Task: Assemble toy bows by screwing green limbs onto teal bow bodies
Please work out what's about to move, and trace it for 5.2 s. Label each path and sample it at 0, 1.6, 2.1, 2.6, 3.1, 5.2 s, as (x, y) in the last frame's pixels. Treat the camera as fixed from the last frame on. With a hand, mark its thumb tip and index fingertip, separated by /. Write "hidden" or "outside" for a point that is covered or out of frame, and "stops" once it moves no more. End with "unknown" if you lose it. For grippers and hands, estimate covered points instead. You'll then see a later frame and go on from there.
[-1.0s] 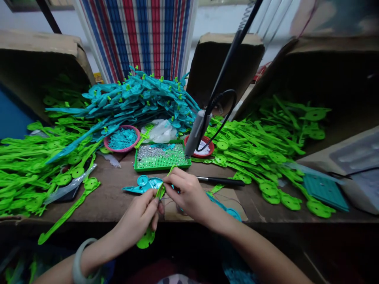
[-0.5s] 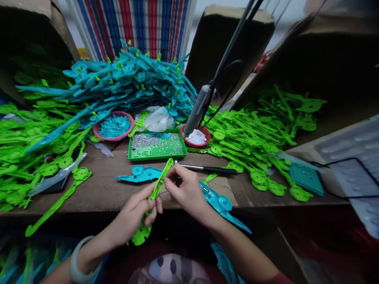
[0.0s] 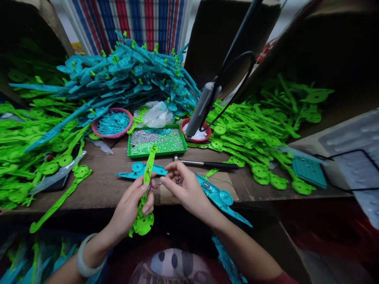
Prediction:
green plastic bow limb with wire: (145, 188) hidden hidden (156, 164) (152, 168) (154, 174)

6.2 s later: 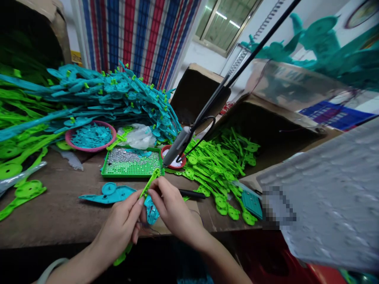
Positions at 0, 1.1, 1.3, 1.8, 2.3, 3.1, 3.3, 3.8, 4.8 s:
green plastic bow limb with wire: (141, 199) (142, 202) (142, 203) (143, 210) (142, 213) (140, 217) (142, 220) (140, 216) (139, 220)
left hand: (148, 200)/(153, 200) (140, 207)/(145, 213) (141, 208)/(146, 210) (142, 213)/(145, 225) (140, 218)/(144, 223) (140, 223)/(144, 221) stops
right hand: (150, 192)/(150, 196) (147, 203)/(144, 202) (149, 203)/(145, 204) (151, 211)/(146, 210) (148, 211)/(146, 213) (146, 215)/(143, 218) (150, 216)/(147, 222) (146, 214)/(144, 217) (147, 217)/(146, 220)

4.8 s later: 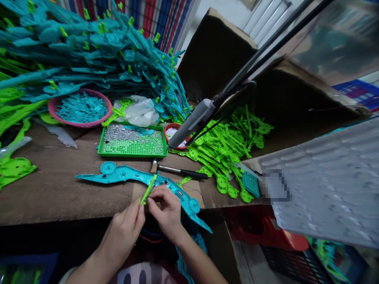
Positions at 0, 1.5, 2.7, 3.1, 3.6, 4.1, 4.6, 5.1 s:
left hand: (143, 207)/(148, 199) (143, 204)/(146, 198) (145, 203)/(149, 196) (146, 205)/(148, 195) (145, 205)/(149, 201) (141, 204)/(146, 212) (140, 204)/(141, 221) (141, 204)/(140, 227)
right hand: (150, 198)/(150, 201) (152, 190)/(151, 196) (154, 196)/(152, 198) (153, 196)/(152, 199) (151, 197)/(149, 200) (148, 197)/(148, 197) (147, 197)/(147, 198) (146, 200)/(151, 197)

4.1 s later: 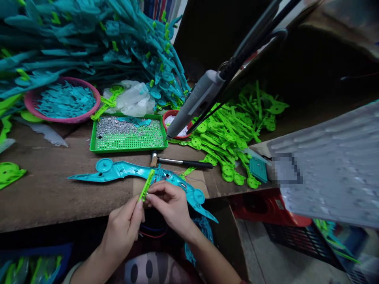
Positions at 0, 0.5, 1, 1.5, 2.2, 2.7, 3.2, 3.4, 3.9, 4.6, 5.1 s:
green plastic bow limb with wire: (142, 199) (141, 199) (142, 203) (141, 193) (35, 178) (28, 194) outside (19, 186) (72, 179) (91, 178) (84, 174)
teal bow body: (160, 175) (160, 175) (160, 175) (160, 175) (158, 178) (171, 190) (162, 189) (162, 180) (172, 176) stops
left hand: (140, 203)/(146, 211) (139, 203)/(142, 220) (140, 203)/(142, 226) (145, 186)/(147, 207) (76, 197)/(76, 189) (67, 199)/(68, 194) (56, 199)/(56, 193) (66, 192)/(67, 187) (100, 182)/(99, 183) (100, 187)/(91, 199) (95, 192)/(101, 179)
right hand: (147, 196)/(146, 196) (146, 196)/(146, 197) (145, 199)/(150, 196) (146, 183)/(155, 149) (174, 194)/(173, 176) (163, 214)/(155, 195) (146, 198)/(140, 193) (147, 187)/(143, 182) (117, 178)/(112, 167) (125, 176)/(121, 176) (118, 182)/(116, 184)

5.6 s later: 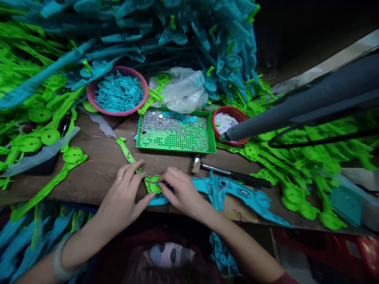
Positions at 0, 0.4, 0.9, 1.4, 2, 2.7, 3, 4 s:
green plastic bow limb with wire: (136, 166) (137, 169) (138, 169) (138, 169) (137, 169) (132, 173) (129, 173) (129, 170)
teal bow body: (216, 187) (216, 187) (216, 187) (216, 187) (212, 191) (202, 192) (200, 189) (200, 193)
left hand: (152, 191)/(148, 175) (150, 189)/(146, 177) (149, 192)/(151, 183) (155, 192)/(151, 182) (160, 191)/(160, 188) (155, 199)/(161, 189) (151, 196)/(159, 189) (146, 194)/(158, 191)
right hand: (160, 183)/(160, 187) (161, 184)/(160, 188) (162, 186)/(161, 189) (160, 187)/(160, 188) (172, 188)/(164, 186) (179, 191)/(168, 191) (177, 191)/(168, 192) (190, 196)/(182, 189)

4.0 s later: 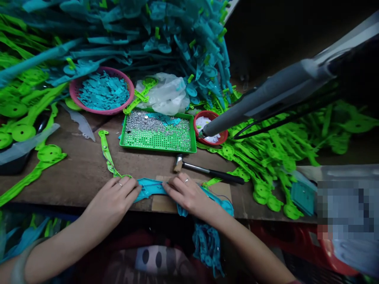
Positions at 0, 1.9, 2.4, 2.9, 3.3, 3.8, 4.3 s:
translucent gray blade piece: hidden hidden hidden (196, 266) (52, 184) (96, 171) (103, 173)

